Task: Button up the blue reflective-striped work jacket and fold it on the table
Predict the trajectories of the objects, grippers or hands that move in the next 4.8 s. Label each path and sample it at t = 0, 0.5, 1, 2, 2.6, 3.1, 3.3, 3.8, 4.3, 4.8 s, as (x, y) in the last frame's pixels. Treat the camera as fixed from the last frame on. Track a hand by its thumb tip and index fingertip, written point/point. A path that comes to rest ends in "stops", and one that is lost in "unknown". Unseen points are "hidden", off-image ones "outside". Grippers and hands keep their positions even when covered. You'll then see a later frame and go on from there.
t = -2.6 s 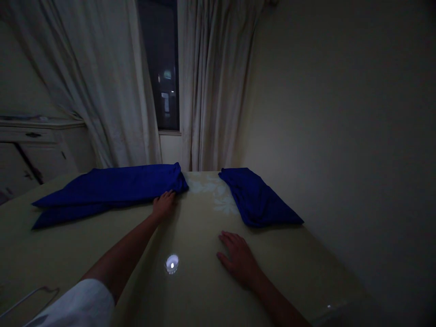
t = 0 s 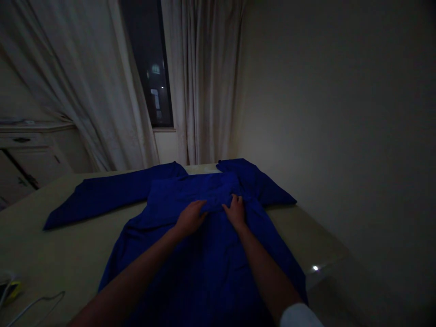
left hand: (204, 211)/(207, 201) (168, 183)/(168, 177) (152, 200)/(144, 194) (154, 206)/(146, 197) (154, 205)/(147, 198) (154, 206)/(147, 198) (154, 205)/(147, 198) (154, 205)/(146, 199) (153, 204)/(148, 197) (195, 221)/(201, 220)
right hand: (225, 202)/(229, 193) (224, 197)/(225, 187) (210, 208)/(211, 199) (272, 155)/(276, 152) (200, 175)/(200, 174) (196, 191)/(193, 185) (206, 189)/(202, 186) (212, 195)/(207, 192) (209, 233)/(208, 230) (210, 230)/(208, 228)

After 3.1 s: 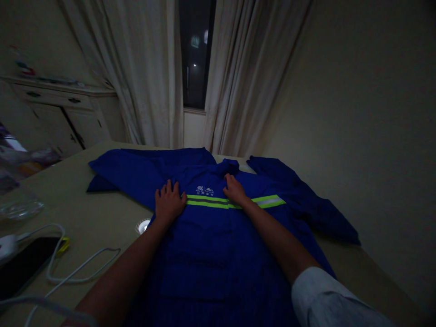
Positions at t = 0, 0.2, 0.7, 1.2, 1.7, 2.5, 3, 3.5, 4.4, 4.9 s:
blue work jacket with reflective stripes: (223, 241) (224, 238) (226, 243) (226, 250) (230, 254) (230, 255) (231, 254) (231, 254) (227, 253) (227, 253)
left hand: (184, 192)/(177, 182) (184, 192)/(177, 183) (184, 192)/(177, 183) (184, 191)/(179, 182) (226, 222)/(231, 222) (230, 224)/(234, 222) (232, 227)/(233, 226) (230, 226)/(235, 224) (225, 223)/(233, 221) (224, 223)/(231, 215)
right hand: (226, 186)/(224, 178) (237, 186)/(232, 182) (244, 196)/(239, 191) (242, 242)/(240, 237) (241, 236)/(239, 234) (236, 222)/(235, 222) (239, 224)/(237, 221) (240, 223)/(237, 219) (240, 224)/(237, 222) (245, 220)/(243, 217)

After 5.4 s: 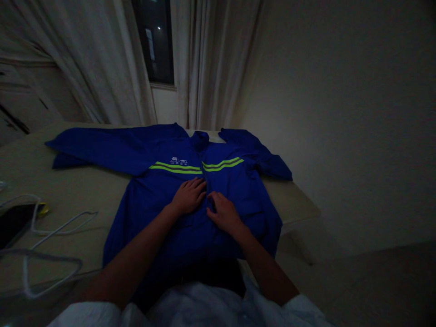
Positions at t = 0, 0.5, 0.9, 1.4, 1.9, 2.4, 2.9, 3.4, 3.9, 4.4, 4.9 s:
left hand: (204, 192)/(207, 184) (207, 198)/(208, 196) (204, 199)/(209, 200) (204, 207)/(204, 205) (201, 205)/(205, 205) (199, 185)/(204, 185) (201, 191)/(204, 187) (201, 189)/(203, 190) (199, 188)/(205, 188) (199, 188)/(204, 189) (206, 195)/(205, 189)
right hand: (208, 209)/(207, 203) (209, 209)/(210, 204) (211, 206)/(212, 205) (209, 206)/(209, 203) (212, 203)/(210, 202) (209, 188)/(208, 188) (208, 189)/(207, 189) (206, 191)/(206, 191) (206, 190)/(208, 190) (213, 184)/(215, 185) (204, 228)/(206, 223)

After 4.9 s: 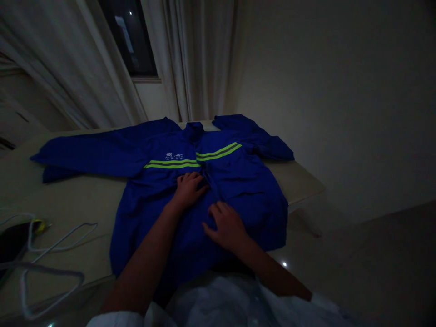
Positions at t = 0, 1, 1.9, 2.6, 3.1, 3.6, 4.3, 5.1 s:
left hand: (206, 188)/(205, 182) (217, 200)/(213, 206) (215, 198)/(214, 203) (214, 202)/(208, 208) (213, 202)/(206, 208) (215, 201)/(211, 205) (217, 204)/(212, 206) (218, 204)/(209, 205)
right hand: (208, 222)/(210, 217) (222, 211)/(222, 212) (218, 204)/(217, 205) (219, 203)/(217, 202) (216, 204)/(216, 202) (220, 205)/(220, 205) (222, 203)/(222, 203) (219, 207)/(220, 206)

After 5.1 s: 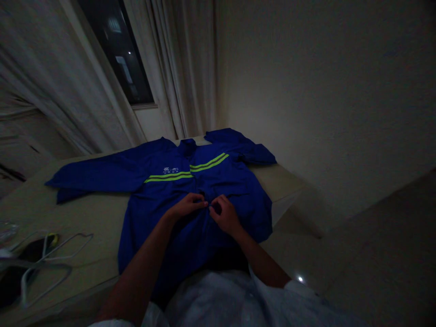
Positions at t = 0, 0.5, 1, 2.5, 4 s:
blue work jacket with reflective stripes: (197, 200) (196, 199) (195, 199) (198, 204) (199, 183)
left hand: (209, 204)/(203, 207) (210, 203)/(204, 208) (209, 201)/(201, 206) (199, 206)/(206, 204) unknown
right hand: (211, 207)/(212, 207) (206, 207)/(212, 207) (209, 205)/(213, 206) (210, 198)/(209, 190) (192, 184)/(193, 173)

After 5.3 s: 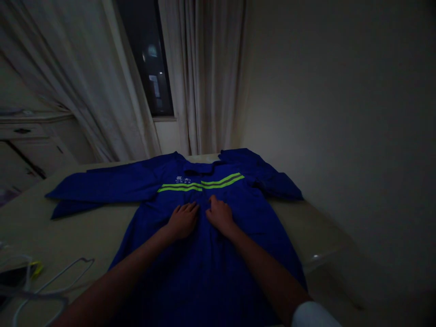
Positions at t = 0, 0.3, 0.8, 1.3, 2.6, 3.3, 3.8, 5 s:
blue work jacket with reflective stripes: (206, 229) (205, 229) (205, 224) (204, 226) (203, 221) (204, 220) (204, 220) (203, 226)
left hand: (197, 213)/(201, 206) (200, 201)/(201, 201) (200, 200)/(201, 202) (202, 201)/(203, 202) (202, 200)/(203, 203) (200, 199)/(203, 201) (200, 198)/(202, 200) (202, 194)/(202, 198)
right hand: (210, 210)/(209, 202) (211, 203)/(206, 197) (210, 201)/(210, 200) (210, 204)/(206, 199) (206, 200)/(204, 198) stops

